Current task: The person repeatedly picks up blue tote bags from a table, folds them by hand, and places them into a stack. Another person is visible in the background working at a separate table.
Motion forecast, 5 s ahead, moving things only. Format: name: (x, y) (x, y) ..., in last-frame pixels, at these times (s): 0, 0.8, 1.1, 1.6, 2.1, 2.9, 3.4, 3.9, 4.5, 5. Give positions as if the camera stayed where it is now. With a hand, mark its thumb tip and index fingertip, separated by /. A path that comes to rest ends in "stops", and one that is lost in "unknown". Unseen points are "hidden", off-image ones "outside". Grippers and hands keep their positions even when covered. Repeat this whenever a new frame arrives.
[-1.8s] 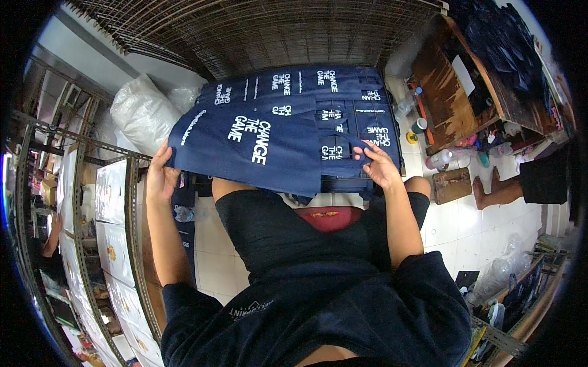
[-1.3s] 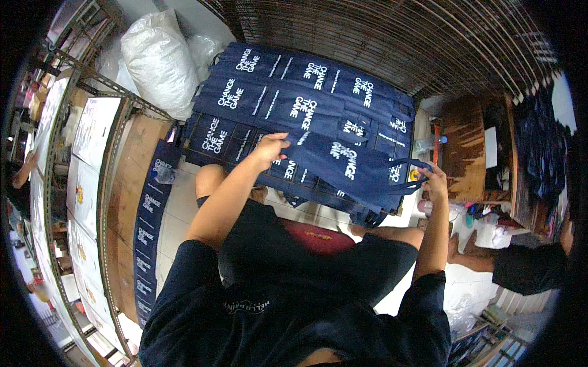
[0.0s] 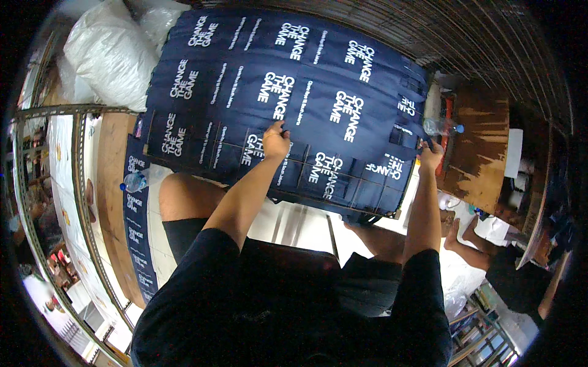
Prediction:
navy printed tote bag: hidden hidden hidden hidden hidden (387, 223) (433, 271) (375, 241) (173, 122) (164, 138)
left hand: (286, 133)/(282, 122) (290, 141)/(281, 124) (310, 161)/(308, 137) (288, 213)/(285, 191) (422, 316)/(448, 288) (262, 289)/(328, 254) (241, 217)/(260, 176) (144, 291)/(196, 242) (99, 124)/(109, 114) (146, 158)/(140, 157)
right hand: (424, 141)/(427, 139) (440, 174)/(446, 169) (534, 265)/(539, 259) unknown

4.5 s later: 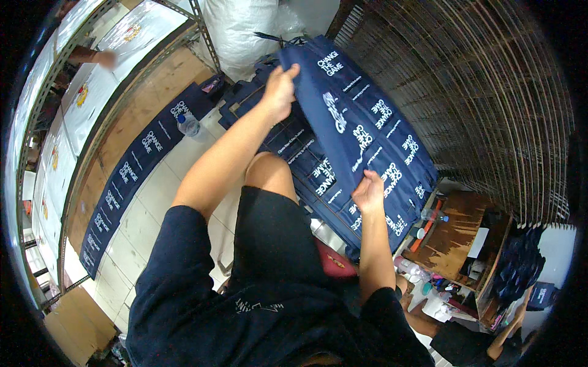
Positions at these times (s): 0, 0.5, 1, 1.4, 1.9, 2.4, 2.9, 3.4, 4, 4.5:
navy printed tote bag: (331, 115) (264, 113) stops
navy printed tote bag: hidden hidden hidden hidden hidden hidden hidden (515, 305) (512, 342) (465, 302)
left hand: (299, 64)/(305, 66) (224, 115)/(214, 109) (226, 121)/(214, 114) (227, 121)/(216, 114) (227, 121)/(215, 112) (218, 129)/(200, 127) (222, 157)/(211, 147) (215, 129)/(200, 122) (403, 245)/(410, 234) (382, 244)/(385, 272)
right hand: (366, 169)/(359, 159) (290, 158)/(300, 151) (291, 161)/(299, 157) (293, 158)/(300, 156) (329, 168)/(334, 168) (374, 210)/(375, 211) (480, 299)/(479, 301) (504, 317)/(501, 316) unknown

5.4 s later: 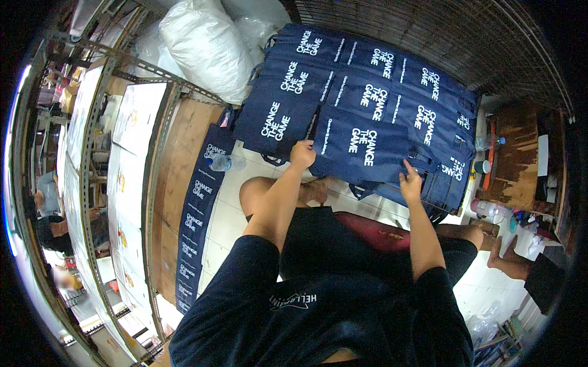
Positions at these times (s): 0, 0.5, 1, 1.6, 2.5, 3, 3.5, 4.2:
left hand: (311, 149)/(312, 141) (308, 157)/(307, 150) (305, 156)/(303, 151) (305, 156)/(302, 151) (344, 127)/(333, 111) (377, 211)/(379, 194) (368, 193)/(364, 181) (376, 197)/(374, 186)
right hand: (402, 174)/(406, 159) (389, 186)/(394, 173) (387, 188)/(392, 174) (384, 188)/(395, 177) (424, 186)/(429, 176) (493, 200)/(499, 195) unknown

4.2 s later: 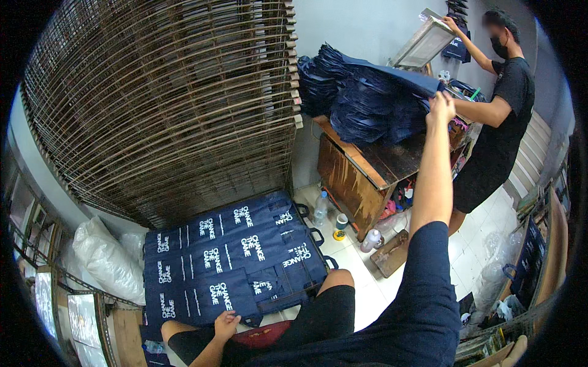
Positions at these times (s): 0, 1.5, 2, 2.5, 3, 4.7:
navy printed tote bag: (404, 78) (173, 219) (207, 284) (258, 288) (267, 287) (263, 285)
left hand: (240, 318)/(235, 313) (141, 191)/(150, 193) (157, 283)/(168, 283) (223, 302)/(225, 296) (241, 313)/(238, 310) (243, 300)/(237, 292)
right hand: (436, 90)/(443, 89) (254, 288)/(240, 306) (264, 282)/(262, 274) (303, 270)/(297, 263) (306, 285)/(316, 280) (312, 265)/(319, 265)

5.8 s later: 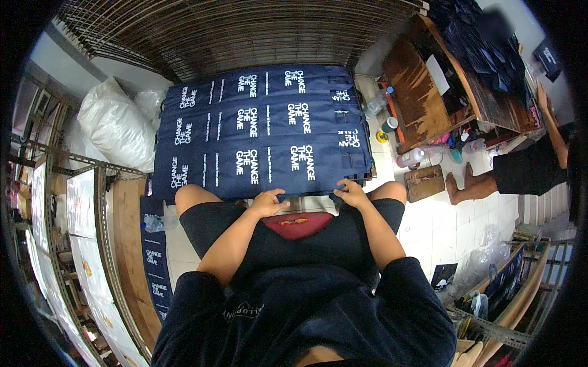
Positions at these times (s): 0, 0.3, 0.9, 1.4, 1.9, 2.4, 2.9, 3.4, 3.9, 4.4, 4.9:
navy printed tote bag: hidden hidden hidden (517, 53) (524, 46) (454, 107) (356, 156) (362, 84) (336, 90) stops
left hand: (289, 205)/(283, 193) (287, 206)/(280, 193) (275, 204)/(268, 194) (265, 203)/(258, 196) (351, 149)/(348, 132) (458, 96)/(461, 100) (315, 141)/(330, 141) (340, 86)/(328, 80) (334, 129)/(319, 119) (334, 141)/(320, 129) (335, 144)/(324, 135)
right hand: (334, 192)/(339, 185) (337, 187)/(341, 180) (519, 106)/(515, 103) (536, 73)/(536, 80) unknown

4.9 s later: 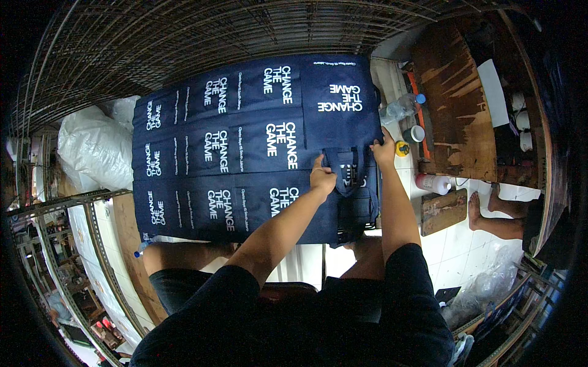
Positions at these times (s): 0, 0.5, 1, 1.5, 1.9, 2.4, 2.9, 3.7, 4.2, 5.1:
navy printed tote bag: hidden hidden hidden hidden hidden hidden hidden hidden (457, 330) (346, 176)
left hand: (335, 175)/(322, 157) (336, 180)/(322, 159) (288, 251)/(281, 225) (293, 306)/(290, 294) (296, 305)/(287, 295) (292, 297)/(284, 289) (286, 288)/(278, 284) unknown
right hand: (375, 142)/(382, 128) (375, 140)/(382, 129) (389, 137)/(398, 131) (402, 171)/(417, 158) (369, 257)/(381, 240) (533, 254)/(542, 237) unknown

